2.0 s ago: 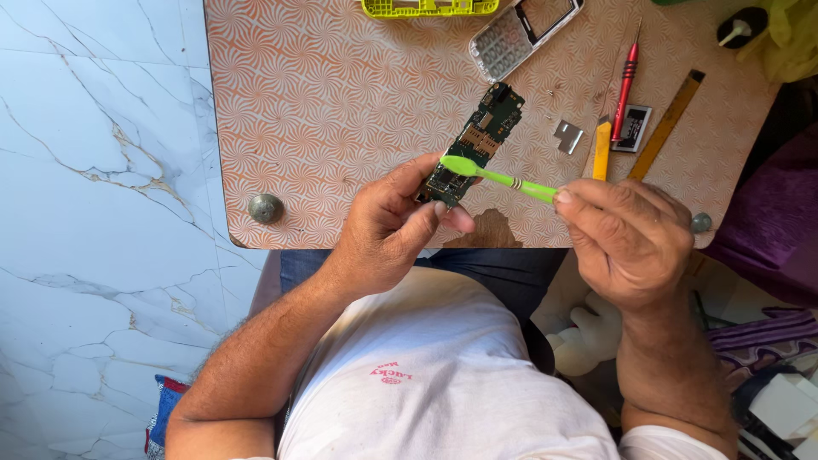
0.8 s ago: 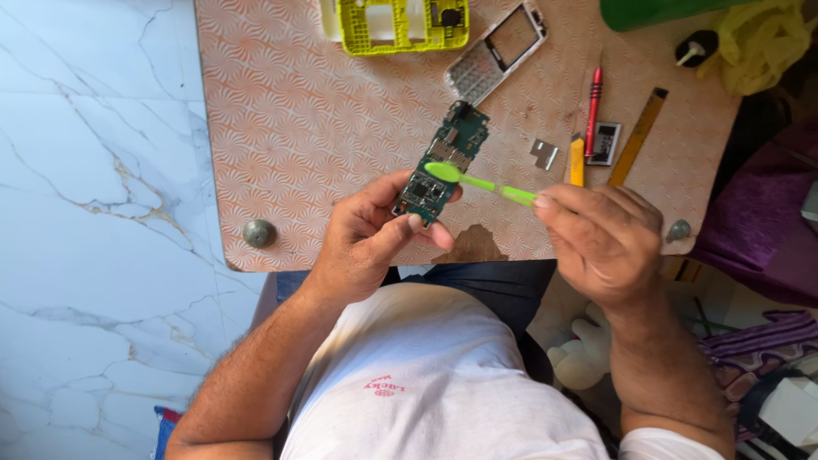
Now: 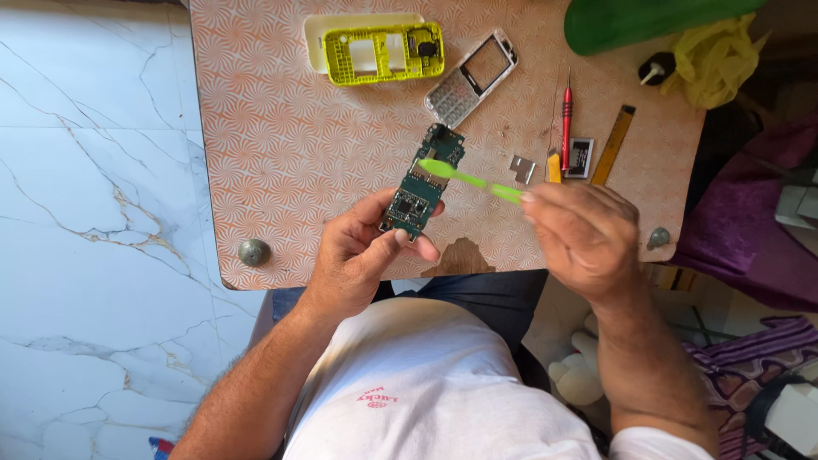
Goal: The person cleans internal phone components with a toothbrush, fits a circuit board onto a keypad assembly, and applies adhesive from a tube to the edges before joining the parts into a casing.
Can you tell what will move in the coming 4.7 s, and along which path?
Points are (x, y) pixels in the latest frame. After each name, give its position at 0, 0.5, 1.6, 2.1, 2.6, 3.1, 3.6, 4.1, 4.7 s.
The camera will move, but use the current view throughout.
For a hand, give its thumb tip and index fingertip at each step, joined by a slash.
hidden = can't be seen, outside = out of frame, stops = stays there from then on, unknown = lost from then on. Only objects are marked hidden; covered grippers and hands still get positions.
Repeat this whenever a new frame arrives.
green toothbrush: (501, 192) (501, 169) (492, 226) (501, 229) (484, 234) (479, 234) (494, 230) (486, 227) (492, 222)
right hand: (528, 209)/(531, 204) (523, 189)/(528, 182) (516, 239)/(516, 235) (525, 239)/(526, 236) (512, 246)/(512, 242) (510, 249)/(504, 244) (527, 244)/(527, 235) (522, 240)/(515, 234) (537, 227)/(520, 228)

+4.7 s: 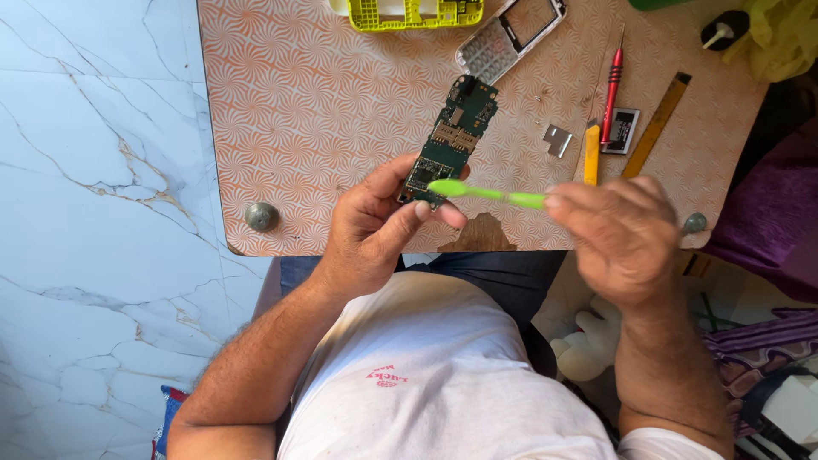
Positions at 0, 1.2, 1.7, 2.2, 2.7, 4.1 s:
green toothbrush: (519, 198) (486, 191) (504, 186) (528, 186) (512, 185) (523, 182)
right hand: (569, 207)/(550, 207) (536, 203)/(521, 200) (545, 196)/(532, 195) (556, 223)/(561, 197) (554, 207)/(555, 212) (567, 198)/(574, 194)

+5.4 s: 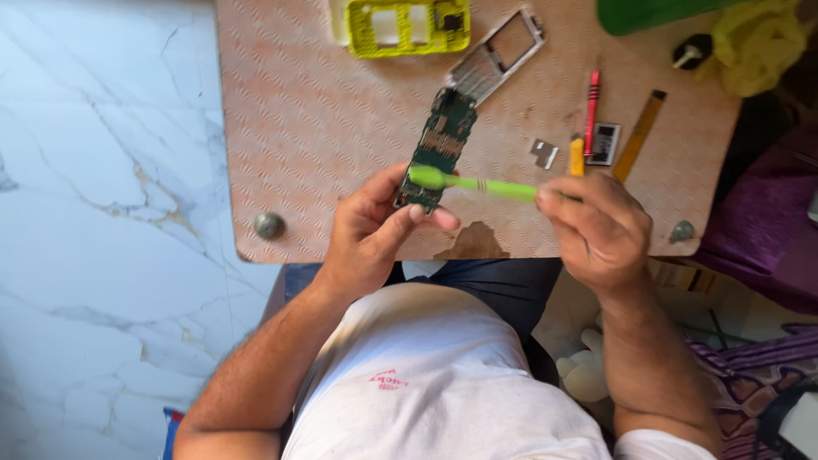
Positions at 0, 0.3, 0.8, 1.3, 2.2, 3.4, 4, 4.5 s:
green toothbrush: (496, 188) (496, 185) (526, 154) (545, 141) (516, 144) (478, 196) (502, 182) (510, 189)
right hand: (538, 200)/(544, 200) (542, 200)/(539, 199) (566, 176)/(576, 175) (584, 168)/(592, 165) (570, 170)/(568, 169) (527, 213)/(529, 212) (551, 199)/(551, 204) (555, 204)/(558, 206)

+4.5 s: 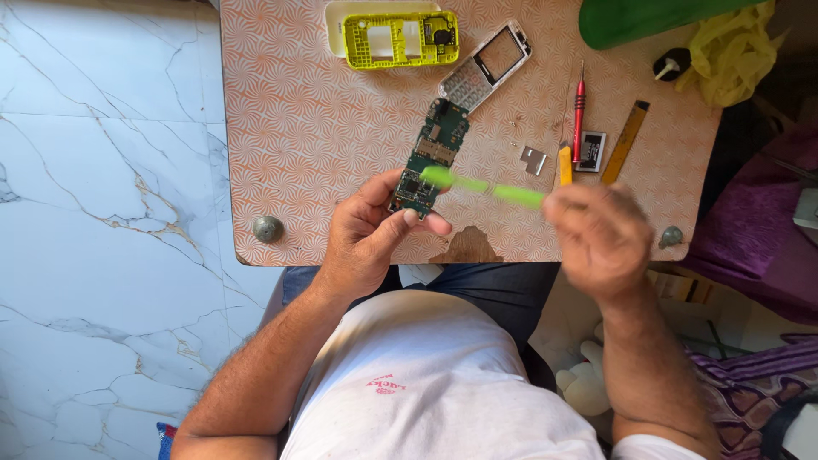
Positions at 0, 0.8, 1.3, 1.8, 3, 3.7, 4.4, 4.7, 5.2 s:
green toothbrush: (505, 193) (490, 190) (480, 205) (492, 211) (522, 168) (511, 185) (489, 187) (505, 181) (509, 150)
right hand: (549, 207)/(551, 208) (531, 209)/(537, 202) (529, 216)/(529, 217) (540, 224)/(538, 227) (564, 188)/(574, 186) (556, 202)/(562, 206) (532, 197)/(534, 202) (549, 197)/(552, 199) (550, 173)/(557, 173)

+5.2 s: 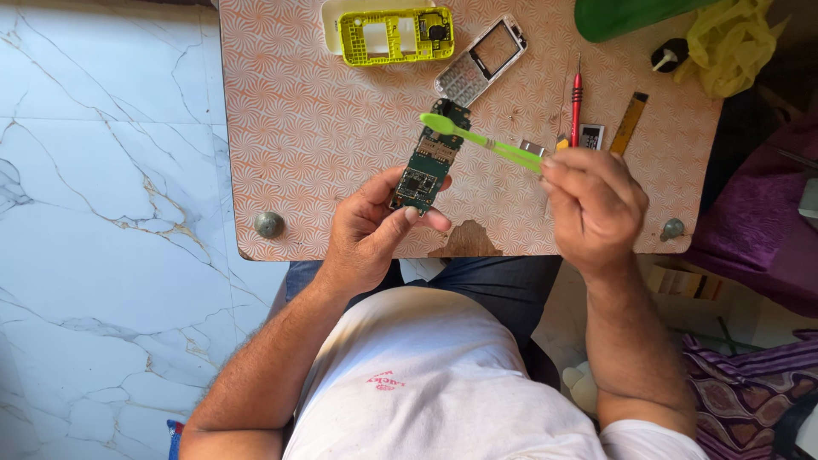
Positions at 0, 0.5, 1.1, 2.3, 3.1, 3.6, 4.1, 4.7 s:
green toothbrush: (504, 149) (520, 167) (581, 130) (492, 153) (484, 212) (515, 187) (503, 182) (492, 218)
green phone circuit board with attached display: (431, 157) (429, 157) (444, 163) (416, 170) (418, 176) (418, 187) (425, 190) (416, 185)
left hand: (415, 213)/(426, 172) (414, 215)/(425, 173) (410, 213)/(423, 173) (387, 188)/(431, 177) (388, 176)/(437, 187) (390, 184)/(435, 156) (396, 186)/(441, 165) (381, 178)/(441, 168)
right hand: (544, 172)/(551, 171) (561, 186)/(564, 189) (512, 199)/(527, 173) (506, 189)/(488, 168) (500, 231)/(495, 207) (528, 203)/(526, 184) (522, 201)/(513, 180) (511, 235)/(498, 216)

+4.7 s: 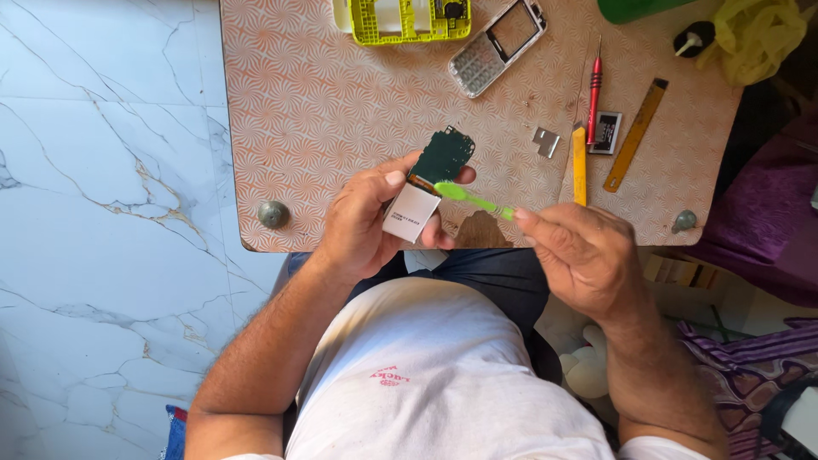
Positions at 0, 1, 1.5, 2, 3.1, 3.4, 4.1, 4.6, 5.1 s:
green toothbrush: (509, 215) (488, 205) (485, 198) (497, 196) (512, 195) (483, 191) (507, 179) (485, 190) (493, 201)
green phone circuit board with attached display: (431, 179) (439, 169) (439, 169) (434, 167) (439, 170) (443, 171) stops
left hand: (395, 173)/(457, 160) (406, 179)/(448, 141) (407, 182)/(446, 143) (402, 176)/(446, 141) (407, 176)/(448, 141) (412, 178)/(449, 142) (408, 179)/(450, 142) (417, 182)/(450, 143) (415, 181)/(452, 142)
right hand: (528, 232)/(517, 214) (505, 221)/(500, 203) (500, 216)/(496, 198) (512, 210)/(506, 191) (531, 211)/(522, 194) (503, 207)/(496, 192) (523, 194)/(520, 178) (502, 206)/(496, 191) (511, 216)/(503, 202)

